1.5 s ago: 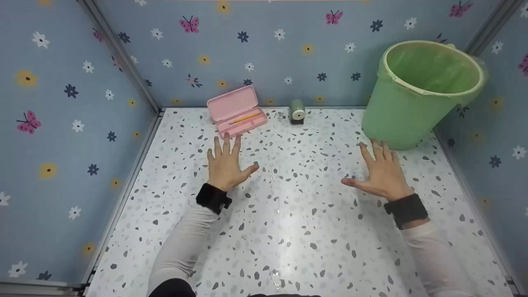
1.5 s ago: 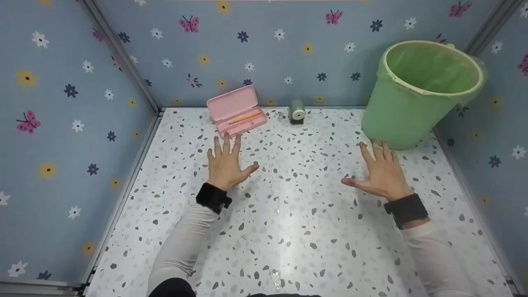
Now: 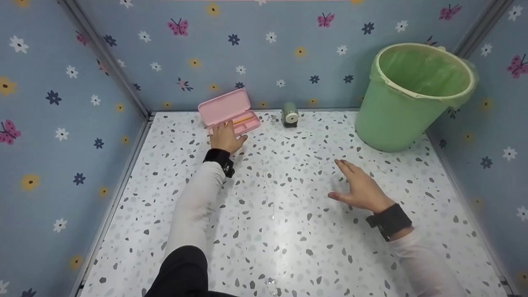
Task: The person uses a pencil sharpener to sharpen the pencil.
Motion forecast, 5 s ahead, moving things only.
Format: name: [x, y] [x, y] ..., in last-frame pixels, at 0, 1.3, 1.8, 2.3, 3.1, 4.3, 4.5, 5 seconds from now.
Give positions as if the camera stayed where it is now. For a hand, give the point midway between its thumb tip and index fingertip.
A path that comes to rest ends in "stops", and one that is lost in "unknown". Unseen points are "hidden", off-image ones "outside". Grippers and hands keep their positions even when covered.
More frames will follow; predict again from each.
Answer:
pink pencil case: [229, 114] [230, 115] [228, 116] [238, 118] [273, 139] [288, 175] stops
yellow pencil: [239, 122] [239, 122] [239, 122] [250, 126] [282, 148] [287, 182] stops
left hand: [233, 126] [227, 132] [226, 133] [233, 137] [261, 158] [268, 188] stops
right hand: [327, 173] [310, 166] [303, 165] [298, 160] [295, 151] [298, 180] stops

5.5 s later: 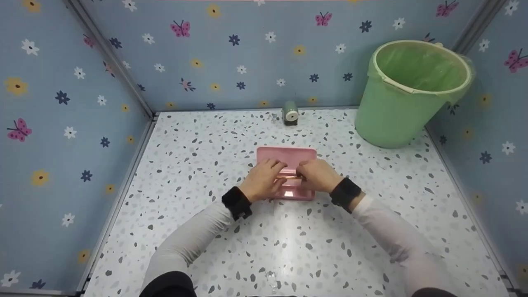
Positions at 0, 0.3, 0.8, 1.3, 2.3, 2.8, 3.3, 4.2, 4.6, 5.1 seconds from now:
yellow pencil: [288, 177] [289, 177] [288, 176] [287, 175] [283, 182] [283, 186] [284, 187] [273, 187] [270, 184] [276, 182]
left hand: [281, 170] [286, 172] [282, 174] [279, 176] [272, 182] [273, 186] [272, 187] [263, 188] [260, 185] [266, 184]
right hand: [296, 177] [295, 175] [292, 175] [289, 170] [291, 116] [288, 112] [283, 108] [278, 116] [283, 112] [289, 109]

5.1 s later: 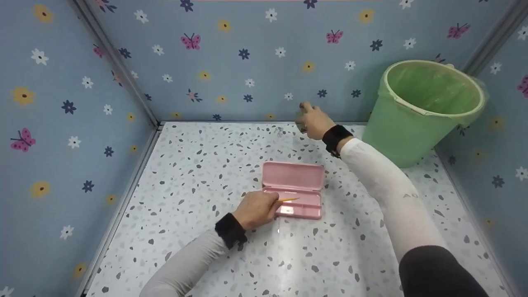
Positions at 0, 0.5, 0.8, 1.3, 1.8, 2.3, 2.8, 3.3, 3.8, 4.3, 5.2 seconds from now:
yellow pencil: [282, 200] [287, 198] [288, 197] [288, 196] [289, 196] [290, 195] [292, 198] [292, 198] [296, 194] [306, 196] [316, 194]
green crank pencil sharpener: [304, 121] [322, 130] [338, 146] [345, 172] [341, 194] [340, 197] stops
left hand: [271, 201] [277, 198] [278, 197] [279, 197] [280, 196] [280, 197] [281, 199] [282, 198] [287, 196] [298, 197] [308, 194]
right hand: [296, 124] [316, 137] [331, 152] [336, 179] [331, 199] [330, 197] [335, 198] [332, 198] [324, 196] [327, 197] [328, 199]

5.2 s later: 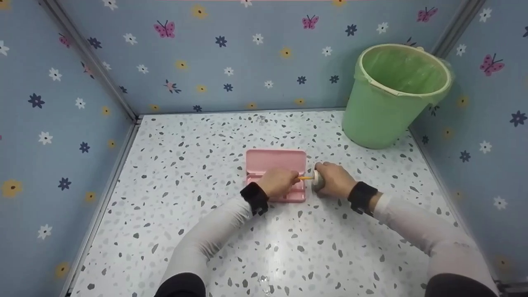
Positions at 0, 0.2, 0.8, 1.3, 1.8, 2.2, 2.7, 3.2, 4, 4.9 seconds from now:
green crank pencil sharpener: [321, 180] [321, 180] [320, 181] [320, 180] [320, 180] [320, 180] [328, 181] stops
left hand: [292, 179] [294, 178] [297, 178] [299, 178] [299, 180] [306, 173] [326, 172] [322, 178] stops
right hand: [311, 182] [311, 182] [312, 179] [311, 179] [310, 178] [309, 174] [334, 188] [340, 191] [338, 176] [335, 169]

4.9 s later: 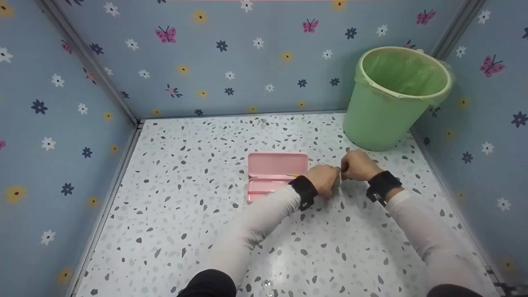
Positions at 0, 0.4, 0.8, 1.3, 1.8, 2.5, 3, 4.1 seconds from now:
right hand: [337, 172] [336, 179] [335, 186] [334, 194] [335, 195] [337, 183] [340, 180] [341, 174]

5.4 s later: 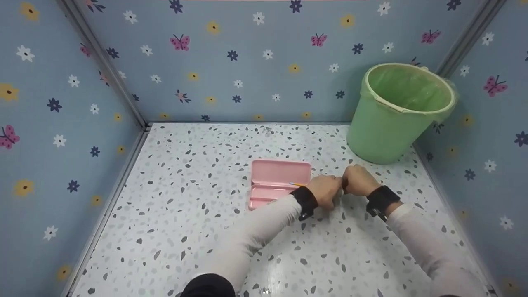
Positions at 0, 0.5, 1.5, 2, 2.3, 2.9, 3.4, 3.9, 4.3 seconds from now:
right hand: [339, 186] [340, 193] [337, 206] [340, 199] [340, 194] [343, 185] [343, 181] [340, 182] [338, 187]

